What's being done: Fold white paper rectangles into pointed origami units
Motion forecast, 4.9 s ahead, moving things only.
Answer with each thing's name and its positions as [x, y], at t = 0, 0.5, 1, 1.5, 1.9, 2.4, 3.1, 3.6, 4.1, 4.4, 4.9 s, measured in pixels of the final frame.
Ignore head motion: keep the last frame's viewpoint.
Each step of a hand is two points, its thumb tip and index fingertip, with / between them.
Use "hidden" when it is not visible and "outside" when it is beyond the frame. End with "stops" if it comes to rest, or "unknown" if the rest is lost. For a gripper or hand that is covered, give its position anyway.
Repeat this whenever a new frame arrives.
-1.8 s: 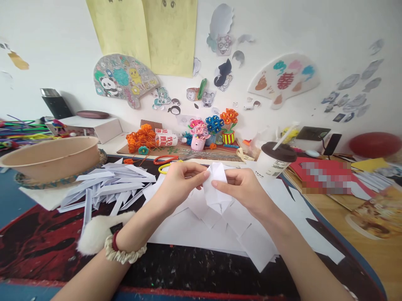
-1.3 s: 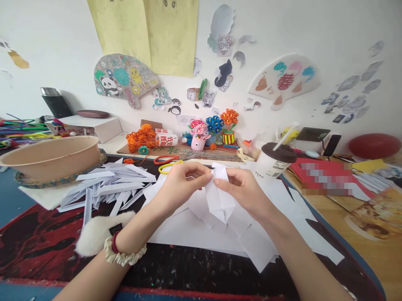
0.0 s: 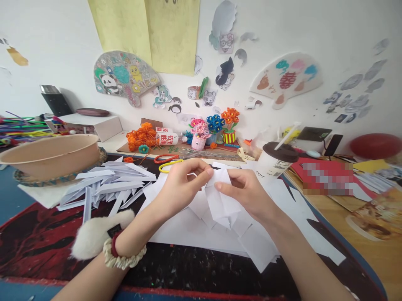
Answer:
folded white paper unit: [222, 196] [223, 199] [224, 198] [221, 165] [220, 155] [220, 154] [219, 157] [221, 154] [221, 153] [222, 154] [224, 158]
left hand: [214, 170]/[211, 182] [211, 172]/[202, 188] [216, 168]/[212, 181] [204, 159]/[199, 164] [214, 168]/[209, 172] [218, 172]/[208, 181] [211, 174]/[217, 179] [213, 168]/[207, 160] [217, 168]/[214, 176] [214, 169]/[212, 178] [216, 170]/[211, 179]
right hand: [213, 185]/[209, 184] [214, 190]/[216, 190] [214, 191]/[217, 192] [240, 155]/[237, 144] [221, 167]/[218, 175] [225, 166]/[224, 178] [224, 168]/[221, 186] [219, 172]/[218, 182] [218, 172]/[216, 181] [219, 170]/[218, 176] [218, 172]/[216, 181]

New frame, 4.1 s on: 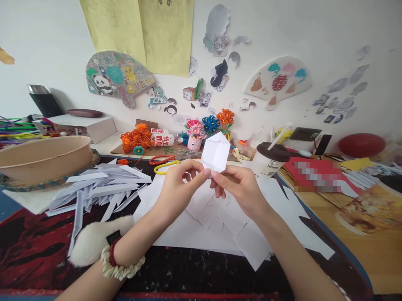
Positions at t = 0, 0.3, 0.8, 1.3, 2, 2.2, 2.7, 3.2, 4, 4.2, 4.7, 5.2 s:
folded white paper unit: [215, 155] [217, 155] [219, 159] [220, 160] [226, 157] [225, 158] [223, 157] [223, 157] [220, 154] [216, 155] stops
left hand: [212, 169]/[209, 177] [209, 170]/[208, 179] [211, 171]/[206, 180] [212, 170]/[208, 180] [219, 179]/[217, 187] [217, 177]/[215, 186] [217, 177]/[214, 187] [217, 175]/[214, 186] [213, 171]/[208, 177] [212, 170]/[207, 178] [210, 170]/[208, 183] [213, 171]/[211, 183]
right hand: [212, 173]/[211, 182] [214, 172]/[213, 177] [212, 174]/[211, 182] [214, 175]/[213, 183] [218, 173]/[221, 182] [217, 173]/[220, 182] [218, 174]/[220, 183] [218, 172]/[219, 182] [216, 174]/[215, 179] [216, 173]/[216, 182] [216, 171]/[212, 175] [217, 170]/[217, 183]

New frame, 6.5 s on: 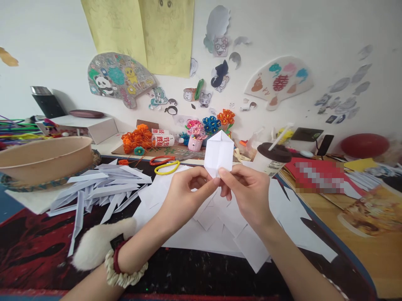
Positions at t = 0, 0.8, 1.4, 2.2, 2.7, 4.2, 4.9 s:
left hand: [224, 181]/[216, 192] [225, 180]/[218, 189] [227, 181]/[219, 189] [225, 179]/[218, 187] [223, 178]/[218, 188] [211, 172]/[206, 182] [212, 172]/[205, 184]
right hand: [220, 170]/[219, 184] [223, 170]/[224, 185] [222, 170]/[224, 185] [219, 170]/[222, 183] [219, 172]/[221, 184] [217, 174]/[218, 184] [215, 177]/[216, 185]

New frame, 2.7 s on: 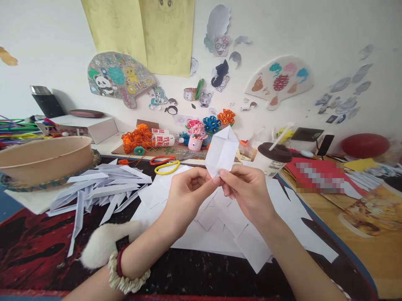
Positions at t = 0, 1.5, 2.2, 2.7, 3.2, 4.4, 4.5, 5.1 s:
folded white paper unit: [222, 153] [218, 157] [218, 161] [222, 161] [225, 159] [222, 164] [223, 161] [207, 200]
left hand: [224, 178]/[219, 188] [212, 172]/[207, 182] [213, 172]/[205, 184] [210, 168]/[210, 188] [217, 176]/[217, 189] [208, 172]/[202, 189] [207, 170]/[205, 185] [195, 194]/[192, 202]
right hand: [220, 172]/[222, 184] [218, 174]/[219, 184] [216, 177]/[216, 185] [218, 176]/[220, 185] [220, 173]/[223, 184] [214, 180]/[218, 192] [214, 177]/[218, 191] [213, 192]/[213, 192]

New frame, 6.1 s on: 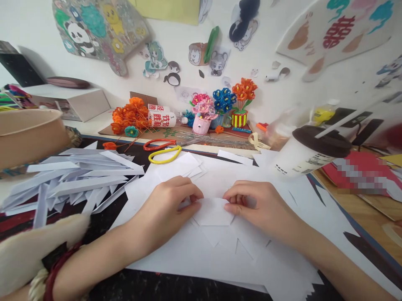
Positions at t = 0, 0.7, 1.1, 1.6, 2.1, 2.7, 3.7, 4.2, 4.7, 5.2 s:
folded white paper unit: [213, 212] [213, 215] [213, 212] [215, 214] [216, 214] [215, 214] [216, 212] [218, 214] [220, 214] [221, 218]
left hand: [196, 202]/[202, 203] [198, 204]/[211, 207] [201, 212]/[207, 217] [200, 211]/[207, 216] [201, 215]/[204, 219] [198, 215]/[201, 218] [197, 216]/[206, 215] [189, 214]/[206, 215] [195, 216]/[214, 211] [200, 217]/[222, 210]
right hand: [226, 204]/[224, 205] [228, 202]/[219, 209] [233, 204]/[220, 212] [230, 205]/[227, 220] [238, 205]/[222, 215] [232, 214]/[213, 210] [245, 203]/[217, 205] [253, 203]/[233, 216] [244, 212]/[232, 229] [251, 212]/[232, 227]

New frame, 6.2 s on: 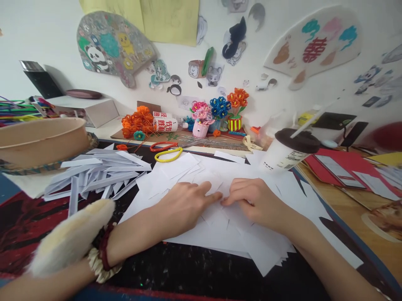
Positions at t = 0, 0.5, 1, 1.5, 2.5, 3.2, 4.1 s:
folded white paper unit: [219, 204] [218, 203] [217, 201] [208, 200] [213, 178] [212, 177] [213, 183]
left hand: [196, 202]/[221, 198] [197, 202]/[222, 200] [197, 200]/[217, 195] [199, 189]/[207, 190] [213, 179]/[203, 185] [203, 170]/[196, 175] [208, 182]/[198, 181]
right hand: [243, 200]/[225, 212] [242, 199]/[225, 211] [242, 197]/[222, 206] [243, 200]/[220, 204] [224, 190]/[232, 197] [223, 186]/[230, 192] [220, 196]/[241, 199]

